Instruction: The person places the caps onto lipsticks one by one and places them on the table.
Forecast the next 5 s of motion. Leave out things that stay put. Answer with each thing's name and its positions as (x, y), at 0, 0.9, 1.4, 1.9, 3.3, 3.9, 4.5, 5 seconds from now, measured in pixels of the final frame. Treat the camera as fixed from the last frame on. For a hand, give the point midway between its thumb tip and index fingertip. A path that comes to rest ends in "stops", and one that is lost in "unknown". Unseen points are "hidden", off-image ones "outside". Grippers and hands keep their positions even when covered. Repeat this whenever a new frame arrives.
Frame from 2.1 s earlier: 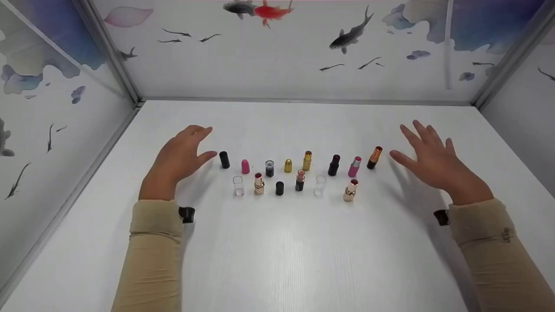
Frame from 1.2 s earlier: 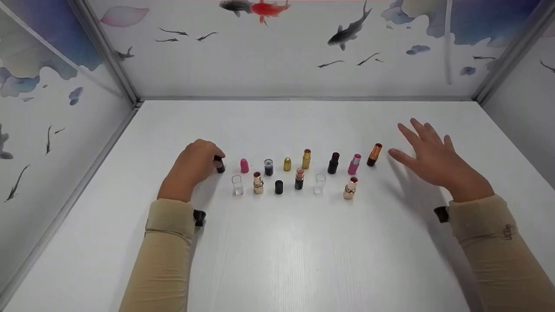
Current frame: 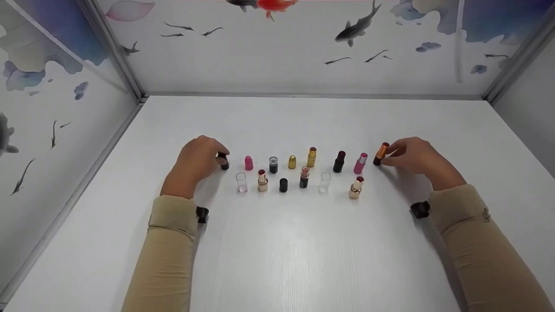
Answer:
tall black lipstick cap: (223, 161) (225, 161) (241, 128) (271, 129) (314, 147) (318, 150) (322, 159) (323, 162)
copper lipstick with black base: (381, 154) (382, 153) (392, 130) (378, 131) (347, 154) (345, 159) (346, 164) (346, 166)
left hand: (232, 159) (232, 156) (248, 130) (275, 134) (317, 148) (322, 152) (326, 163) (328, 166)
right hand: (388, 159) (383, 152) (388, 138) (375, 141) (346, 164) (342, 169) (340, 171) (339, 173)

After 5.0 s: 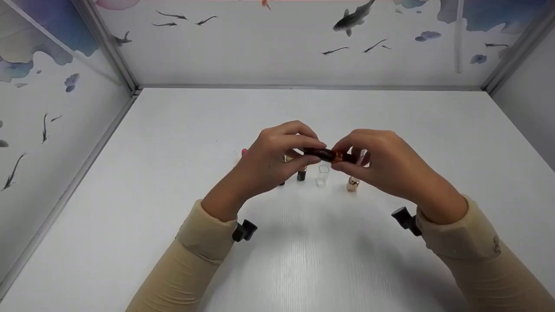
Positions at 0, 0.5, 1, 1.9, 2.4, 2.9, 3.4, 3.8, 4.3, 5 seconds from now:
tall black lipstick cap: (321, 154) (321, 156) (321, 157) (320, 144) (320, 144) (320, 143) (318, 143) (318, 143) stops
copper lipstick with black base: (344, 158) (344, 159) (343, 159) (343, 148) (343, 145) (342, 145) (341, 146) (340, 146) (340, 148) (336, 151)
left hand: (326, 158) (327, 159) (327, 160) (325, 150) (321, 145) (323, 145) (322, 148) stops
right hand: (338, 165) (335, 168) (334, 166) (339, 155) (340, 152) (339, 151) (336, 150) (335, 149) (334, 152) (330, 157)

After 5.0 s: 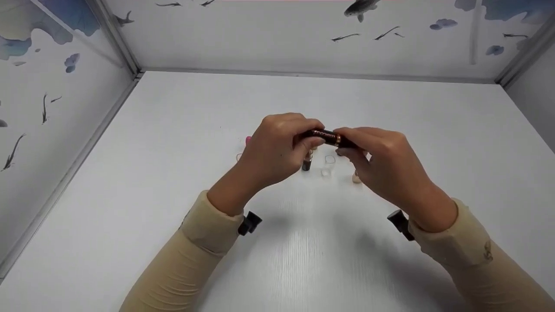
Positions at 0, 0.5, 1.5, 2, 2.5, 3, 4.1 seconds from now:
tall black lipstick cap: (323, 136) (323, 136) (321, 134) (275, 107) (250, 131) (241, 163) (249, 171)
copper lipstick with black base: (344, 141) (343, 142) (342, 142) (297, 113) (259, 143) (245, 175) (252, 183)
left hand: (329, 140) (332, 140) (326, 138) (284, 113) (260, 139) (252, 175) (257, 179)
right hand: (338, 147) (336, 144) (336, 144) (361, 120) (394, 92) (404, 94) unknown

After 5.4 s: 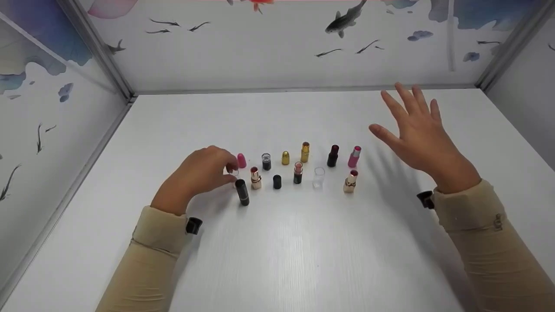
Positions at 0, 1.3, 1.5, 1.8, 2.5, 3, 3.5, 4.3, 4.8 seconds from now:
clear lipstick cap: (234, 175) (234, 175) (234, 175) (234, 175) (234, 174) (232, 174) (226, 160) (252, 158) (274, 170)
rose-gold lipstick with red tip: (350, 182) (350, 182) (350, 181) (349, 181) (349, 181) (350, 179) (351, 172) (332, 162) (320, 174)
left hand: (241, 177) (242, 177) (242, 177) (242, 177) (242, 176) (240, 180) (235, 163) (263, 161) (283, 173)

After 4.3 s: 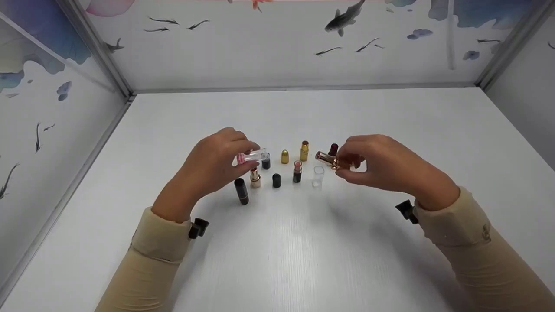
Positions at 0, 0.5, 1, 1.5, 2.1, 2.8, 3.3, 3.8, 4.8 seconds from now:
clear lipstick cap: (251, 157) (273, 169) (275, 165) (273, 162) (288, 172) (296, 173) (298, 163) stops
rose-gold lipstick with red tip: (331, 161) (320, 173) (319, 175) (318, 176) (314, 179) (316, 176) (319, 163) stops
left hand: (262, 159) (282, 172) (283, 165) (287, 167) (300, 178) (305, 177) (303, 169) stops
right hand: (345, 174) (333, 183) (332, 184) (331, 186) (325, 189) (321, 181) (321, 168) stops

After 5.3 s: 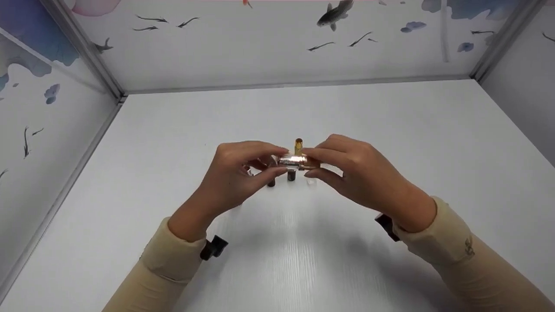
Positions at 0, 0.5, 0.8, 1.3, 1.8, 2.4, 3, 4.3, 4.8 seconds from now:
clear lipstick cap: (289, 161) (274, 156) (270, 158) (259, 173) (255, 183) (257, 187) (257, 187) hidden (256, 184)
rose-gold lipstick with red tip: (308, 162) (295, 163) (288, 166) (266, 182) (257, 193) (258, 198) (259, 198) hidden hidden
left hand: (292, 165) (283, 157) (279, 159) (267, 175) (264, 187) (264, 192) (266, 191) (300, 175) (320, 169)
right hand: (308, 168) (317, 144) (337, 127) (357, 118) unknown

